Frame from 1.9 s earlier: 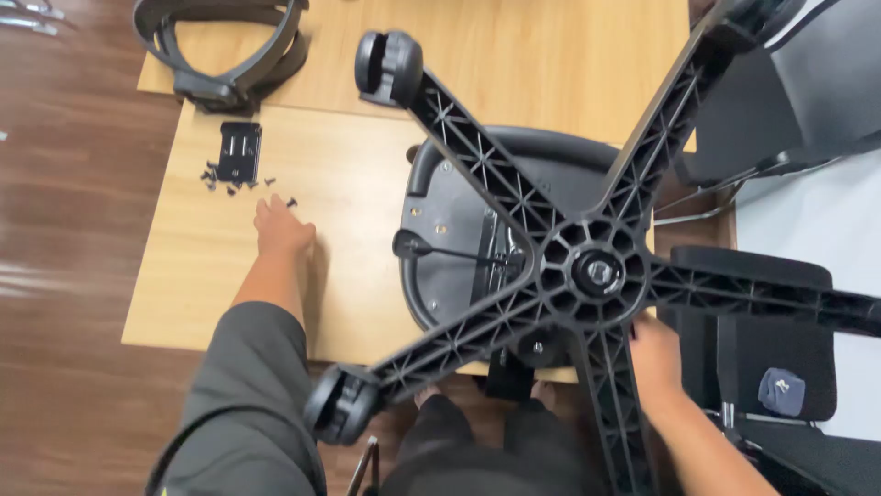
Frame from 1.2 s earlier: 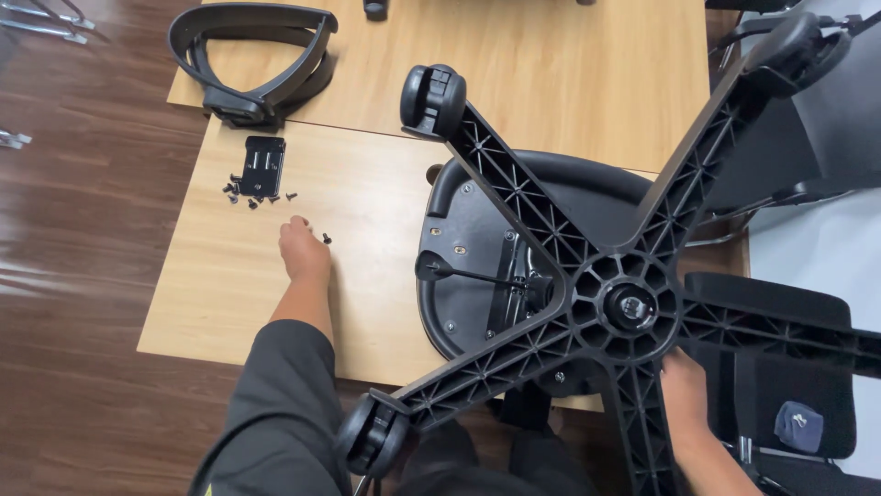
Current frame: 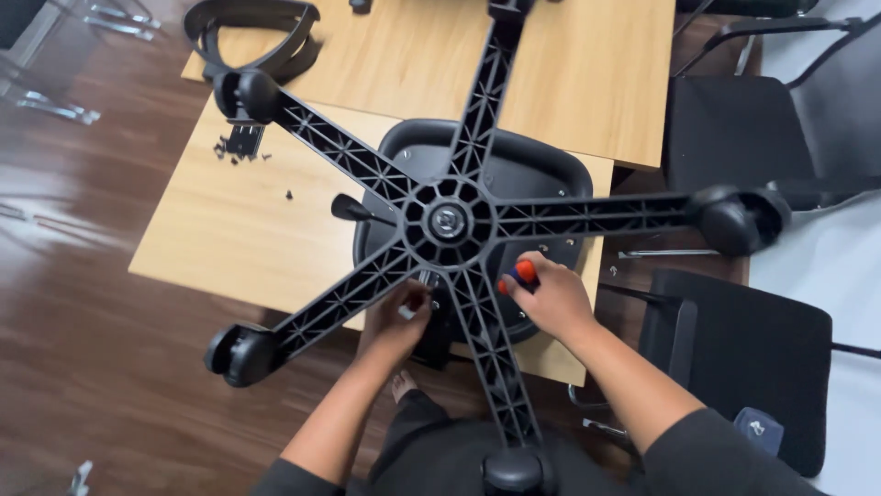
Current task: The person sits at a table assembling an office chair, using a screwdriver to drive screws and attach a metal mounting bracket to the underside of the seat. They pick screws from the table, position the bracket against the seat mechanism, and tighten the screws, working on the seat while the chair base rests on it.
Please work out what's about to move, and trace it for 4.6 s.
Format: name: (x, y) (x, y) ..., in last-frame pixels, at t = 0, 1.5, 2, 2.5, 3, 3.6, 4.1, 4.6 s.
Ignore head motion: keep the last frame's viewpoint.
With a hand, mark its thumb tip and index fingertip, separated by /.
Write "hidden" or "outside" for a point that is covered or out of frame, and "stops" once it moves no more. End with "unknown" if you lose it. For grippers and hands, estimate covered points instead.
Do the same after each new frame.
orange and blue screwdriver: (518, 277) (577, 163) (558, 153) (540, 159) (535, 163) (523, 173) (516, 184) (516, 185)
left hand: (423, 297)/(418, 290) (508, 200)/(501, 196) (515, 203)/(500, 200) (512, 198)/(501, 198) (510, 200)/(499, 197) (501, 209)/(495, 205) stops
right hand: (506, 281)/(520, 266) (571, 166)/(578, 152) (555, 154)/(562, 139) (537, 164)/(540, 148) (533, 173)/(535, 150) (530, 183)/(512, 163) (518, 188)/(524, 182) (512, 184)/(520, 182)

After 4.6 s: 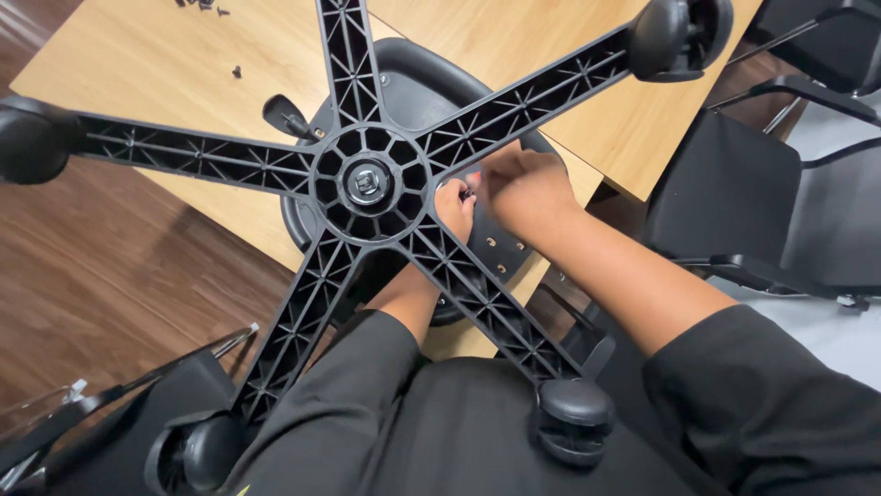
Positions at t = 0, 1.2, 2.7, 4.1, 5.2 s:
left hand: (474, 199)/(467, 193) (464, 239)/(466, 209) (455, 239)/(456, 173) (422, 249)/(422, 196) (447, 235)/(449, 177)
right hand: (476, 179)/(487, 180) (476, 178)/(496, 186) (469, 173)/(483, 134) (440, 160)/(453, 119) (462, 169)/(467, 145)

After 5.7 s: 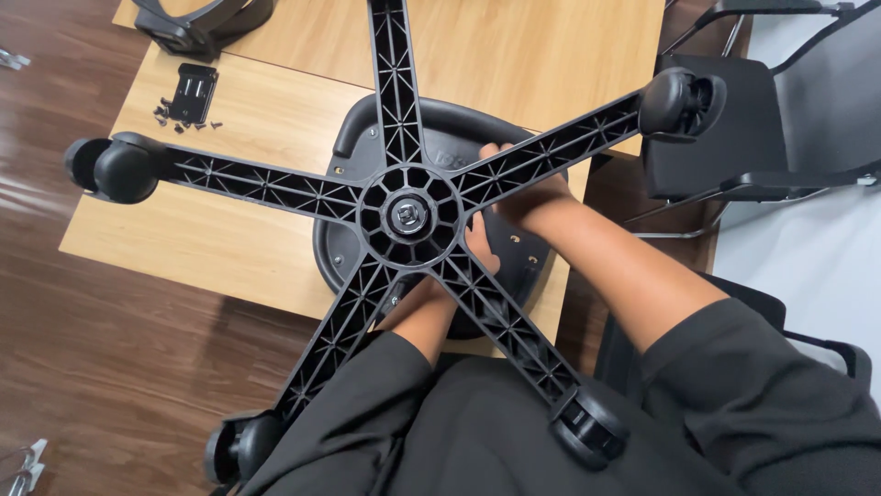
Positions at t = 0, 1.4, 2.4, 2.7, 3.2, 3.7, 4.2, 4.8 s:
black office chair with five-wheel base: (435, 219) (435, 219) (435, 219) (435, 219) (435, 219) (442, 215) (417, 234) (421, 224)
orange and blue screwdriver: hidden hidden hidden hidden hidden (515, 197) (466, 295) hidden
left hand: (489, 253)/(470, 204) (489, 255)/(467, 204) (484, 241)/(465, 201) (487, 250)/(466, 204) (496, 259)/(485, 219) (419, 333)/(433, 322) (326, 251)/(307, 241) (316, 237)/(312, 236)
right hand: (492, 173)/(492, 157) (493, 182)/(497, 164) (490, 178)/(491, 170) (480, 188)/(483, 164) (482, 179)/(484, 164) (503, 202)/(521, 203) (498, 215)/(517, 215) (497, 259)/(511, 260)

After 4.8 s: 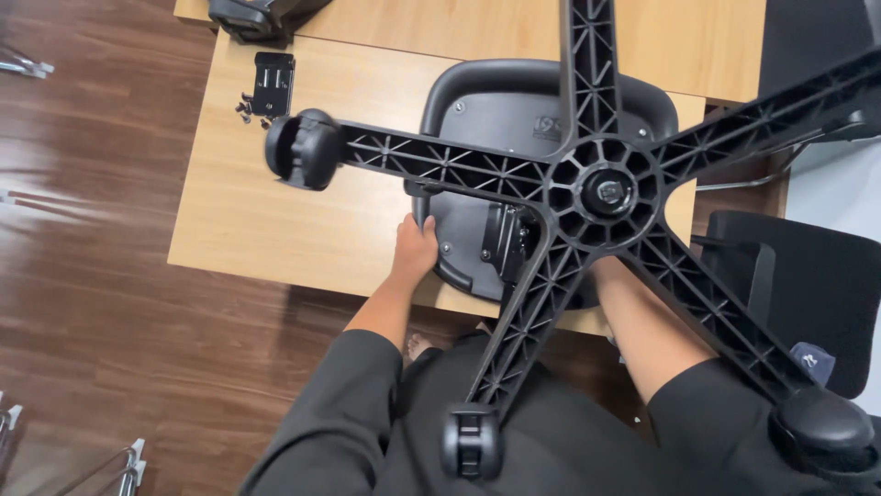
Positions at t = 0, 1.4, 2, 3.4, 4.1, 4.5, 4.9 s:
black office chair with five-wheel base: (548, 190) (503, 196) (501, 190) (502, 165) stops
orange and blue screwdriver: hidden (503, 241) (453, 271) (426, 124) stops
black metal mounting bracket: (273, 84) (273, 84) (273, 84) (288, 70) (300, 78) (298, 61) (304, 61)
left hand: (431, 219)/(419, 220) (394, 225)/(374, 218) (394, 211)/(378, 187) (313, 104)/(279, 89) (310, 106)/(289, 61) (328, 75)/(295, 54) (327, 74)/(299, 57)
right hand: (641, 214)/(654, 213) (497, 264)/(512, 251) (462, 276)/(454, 244) (421, 100)/(426, 105) (422, 96)/(428, 100) (423, 98)/(429, 103) (424, 100)/(429, 107)

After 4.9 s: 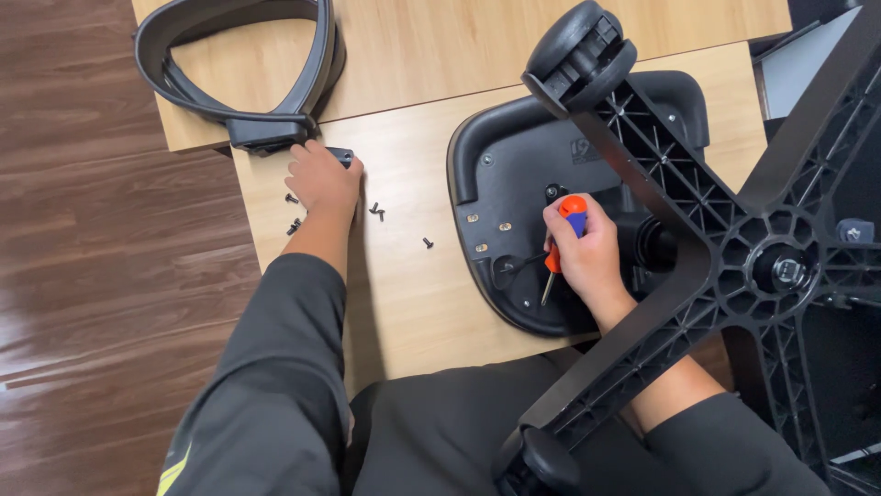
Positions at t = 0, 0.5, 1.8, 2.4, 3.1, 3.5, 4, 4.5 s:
orange and blue screwdriver: (564, 238) (561, 214) (508, 233) stops
black metal mounting bracket: (340, 171) (388, 190) (473, 251) stops
left hand: (355, 163)/(314, 155) (384, 182)/(348, 141) (469, 252)/(450, 231) (469, 251)/(448, 230) (472, 252)/(449, 229) (471, 252)/(443, 224) (372, 235)/(371, 217) (374, 220)/(369, 216)
right hand: (547, 212)/(550, 214) (538, 209)/(543, 201) (506, 262)/(502, 220) (508, 257)/(503, 218) (511, 254)/(507, 218) stops

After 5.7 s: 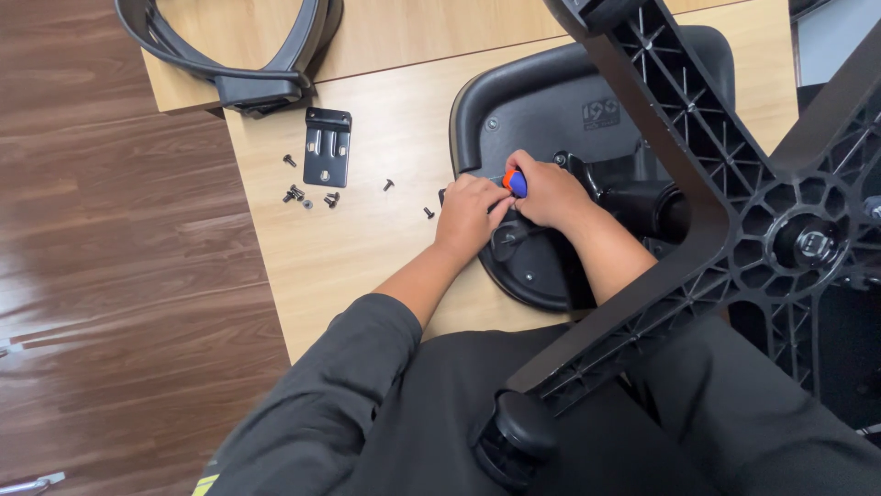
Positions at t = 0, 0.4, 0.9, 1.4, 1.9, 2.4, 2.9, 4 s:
orange and blue screwdriver: (516, 183) (515, 183) (572, 170) (553, 188) (531, 199) (520, 209) (519, 219) (515, 210)
right hand: (513, 203)/(513, 169) (516, 205)/(513, 171) (546, 158)/(569, 136) (544, 185)/(573, 158) (523, 201)/(539, 171) (510, 215)/(513, 194) (517, 230)/(514, 211) (508, 220)/(514, 199)

